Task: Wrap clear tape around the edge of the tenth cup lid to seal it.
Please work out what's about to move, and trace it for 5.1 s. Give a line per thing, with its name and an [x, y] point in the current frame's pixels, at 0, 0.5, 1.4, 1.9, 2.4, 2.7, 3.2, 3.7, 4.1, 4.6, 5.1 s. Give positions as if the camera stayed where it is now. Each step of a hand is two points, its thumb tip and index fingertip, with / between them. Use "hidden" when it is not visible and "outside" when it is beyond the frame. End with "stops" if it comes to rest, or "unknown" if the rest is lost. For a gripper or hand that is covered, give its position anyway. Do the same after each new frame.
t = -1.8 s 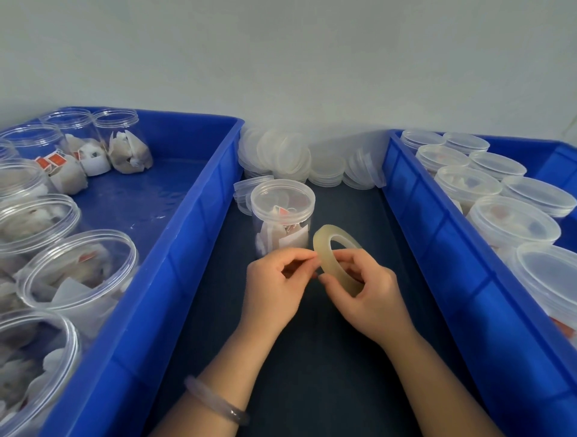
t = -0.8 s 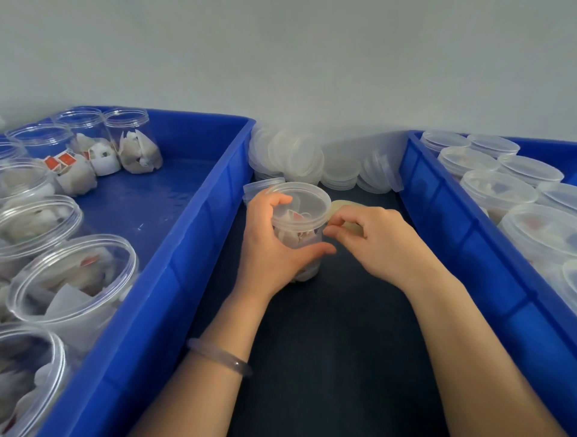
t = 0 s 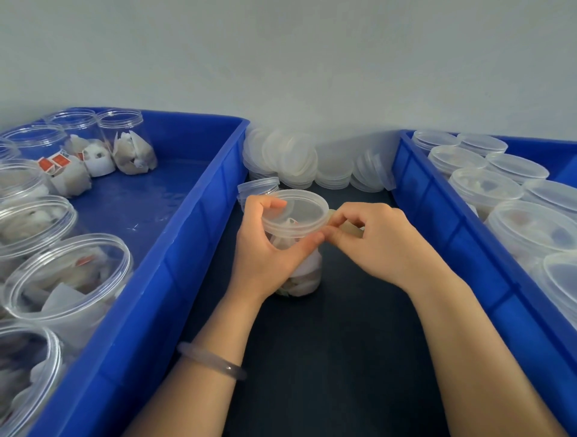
roll of clear tape: [350, 227] [373, 242] [360, 261] [361, 248] [361, 237] [366, 262] [362, 251] [369, 267] [368, 262] [355, 249] [376, 270]
clear plastic cup of tea bags with lid: [296, 243] [297, 294] [291, 267] [293, 281] [297, 271] [288, 273] [290, 285] [292, 287] [291, 269] [287, 274] [292, 274]
left hand: [330, 234]/[286, 204] [288, 248]/[287, 232] [315, 248]/[285, 209] [306, 248]/[305, 229] [300, 218]/[299, 215] [298, 223]/[296, 221] [296, 233]/[304, 235] [280, 238]/[314, 230] [317, 251]/[291, 213] [298, 242]/[294, 220] [305, 242]/[285, 202]
right hand: [318, 227]/[325, 234] [344, 240]/[325, 231] [311, 264]/[300, 209] [331, 244]/[314, 212] [324, 232]/[316, 216] [317, 262]/[307, 209] [333, 253]/[318, 213] [314, 248]/[295, 233] [296, 249]/[294, 232] [322, 252]/[310, 217] [315, 256]/[299, 232]

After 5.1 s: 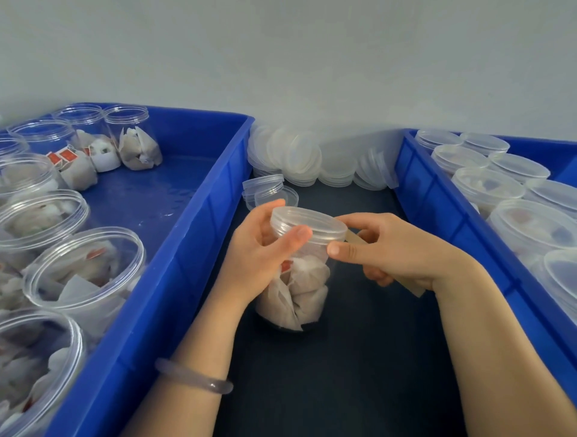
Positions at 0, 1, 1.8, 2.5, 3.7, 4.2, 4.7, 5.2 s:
roll of clear tape: [383, 264] [377, 272] [365, 252] [375, 261] [369, 260] [371, 260] [375, 257] [363, 248]
clear plastic cup of tea bags with lid: [298, 268] [295, 278] [293, 258] [297, 263] [287, 255] [289, 260] [302, 249] [309, 260]
left hand: [314, 237]/[292, 199] [304, 244]/[302, 218] [317, 239]/[293, 208] [313, 252]/[289, 206] [309, 238]/[288, 203] [307, 236]/[286, 208] [329, 267]/[288, 183] [334, 256]/[327, 208]
right hand: [325, 250]/[307, 227] [323, 249]/[306, 233] [316, 247]/[303, 208] [315, 270]/[311, 222] [308, 258]/[300, 209] [314, 245]/[304, 216] [316, 256]/[311, 221] [328, 259]/[321, 199]

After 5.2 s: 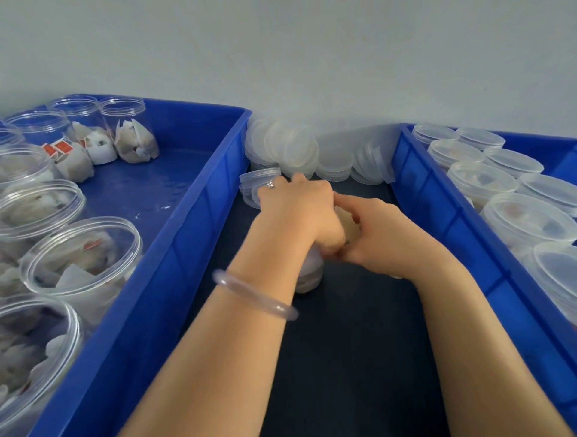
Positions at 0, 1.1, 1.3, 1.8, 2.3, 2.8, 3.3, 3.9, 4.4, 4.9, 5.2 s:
roll of clear tape: [356, 236] [391, 241] [339, 240] [364, 241] [356, 249] stops
clear plastic cup of tea bags with lid: [305, 252] [313, 239] [306, 234] [296, 219] [293, 225] [294, 228] stops
left hand: [329, 247]/[322, 200] [340, 208]/[323, 191] [314, 191]/[313, 186] [280, 144]/[266, 131] [312, 251]/[285, 209] [317, 254]/[284, 206] [313, 253]/[284, 207] [316, 253]/[284, 208] [315, 254]/[284, 208] [316, 252]/[283, 210] [319, 249]/[280, 209]
right hand: [323, 250]/[317, 191] [355, 228]/[353, 222] [328, 250]/[334, 250] [314, 249]/[338, 219] [320, 230]/[325, 195] [314, 213]/[330, 191] [318, 215]/[326, 207] [322, 212]/[326, 206] [329, 212]/[327, 208] [337, 205]/[336, 198] [335, 205]/[331, 189]

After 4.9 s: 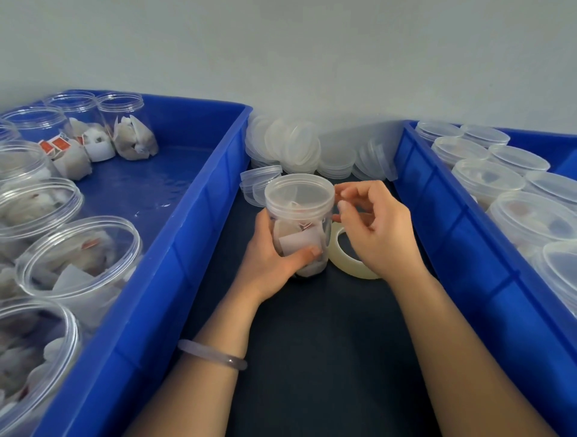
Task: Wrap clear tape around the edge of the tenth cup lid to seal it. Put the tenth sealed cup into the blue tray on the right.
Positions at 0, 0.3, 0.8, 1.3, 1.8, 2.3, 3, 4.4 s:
clear plastic cup of tea bags with lid: [300, 225] [300, 225] [302, 225] [302, 228] [312, 233] [314, 243] [317, 242] outside
left hand: [319, 251]/[286, 208] [323, 248]/[282, 207] [324, 250]/[282, 205] [322, 254]/[286, 211] [328, 262]/[299, 215] [302, 183]/[306, 176] [298, 191]/[316, 186] outside
right hand: [341, 204]/[340, 197] [339, 203]/[335, 187] [339, 206]/[337, 207] [340, 215]/[340, 213] [351, 182]/[345, 172] [347, 186]/[342, 184] [342, 194]/[333, 186] outside

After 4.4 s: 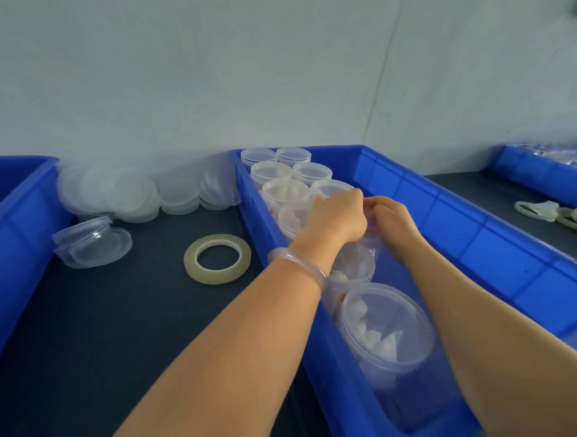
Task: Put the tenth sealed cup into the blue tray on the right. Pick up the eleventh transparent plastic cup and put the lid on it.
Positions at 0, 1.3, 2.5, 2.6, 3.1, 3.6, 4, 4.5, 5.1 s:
clear plastic cup of tea bags: hidden hidden outside [15, 290] [21, 314] [40, 320] [30, 332] [29, 338] [47, 336]
translucent round plastic lid: [101, 248] [101, 248] hidden hidden hidden [143, 225] [96, 272] [56, 287] [69, 288]
left hand: [354, 211]/[357, 202] outside outside/[20, 155] [48, 207]/[83, 219] [35, 249]/[78, 240] [17, 263]/[91, 247] [29, 276]/[81, 247] [6, 279]/[99, 256] [21, 287]/[90, 264]
right hand: [373, 214]/[352, 204] outside [91, 161]/[95, 184] [132, 215]/[135, 238] [130, 265]/[129, 249] [181, 198]/[164, 196] [126, 231]/[105, 226] [41, 344]/[44, 264] [52, 325]/[58, 270]

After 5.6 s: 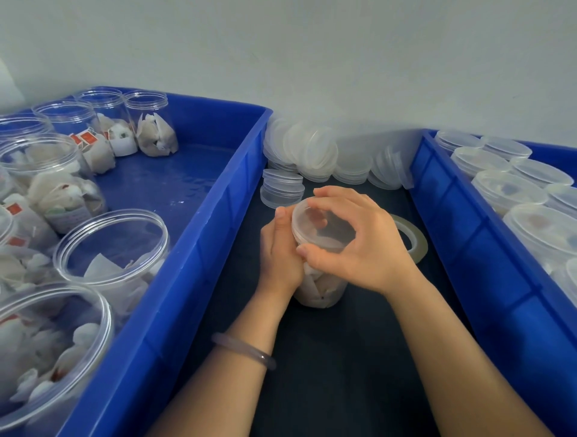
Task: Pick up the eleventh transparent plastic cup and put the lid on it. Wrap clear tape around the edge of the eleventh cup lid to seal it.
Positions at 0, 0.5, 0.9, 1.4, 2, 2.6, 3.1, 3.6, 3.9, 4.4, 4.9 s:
roll of clear tape: [398, 240] [398, 240] [398, 240] [398, 240] [398, 240] [398, 240] [398, 240] [398, 240] [398, 240] [393, 239] [396, 258]
clear plastic cup of tea bags: [322, 263] [323, 265] [323, 269] [325, 267] [326, 271] [328, 266] [324, 265] [323, 266] [324, 264] [315, 244] [317, 241]
translucent round plastic lid: [325, 225] [325, 224] [326, 229] [327, 225] [328, 229] [330, 223] [327, 227] [326, 226] [326, 226] [318, 210] [320, 210]
left hand: [278, 207]/[319, 218] [279, 205]/[330, 219] [281, 210]/[329, 230] [280, 212]/[329, 228] [278, 215]/[332, 230] [295, 221]/[318, 238] [275, 215]/[320, 228] [279, 219]/[321, 232] [285, 217]/[331, 231] [269, 206]/[299, 208] [372, 271]/[366, 240]
right hand: [294, 250]/[303, 205] [288, 253]/[308, 207] [302, 254]/[301, 217] [289, 241]/[306, 202] [299, 243]/[295, 200] [292, 237]/[323, 193] [293, 256]/[318, 195] [292, 240]/[316, 184] [295, 246]/[316, 184] [368, 258]/[390, 232] [379, 249]/[386, 270]

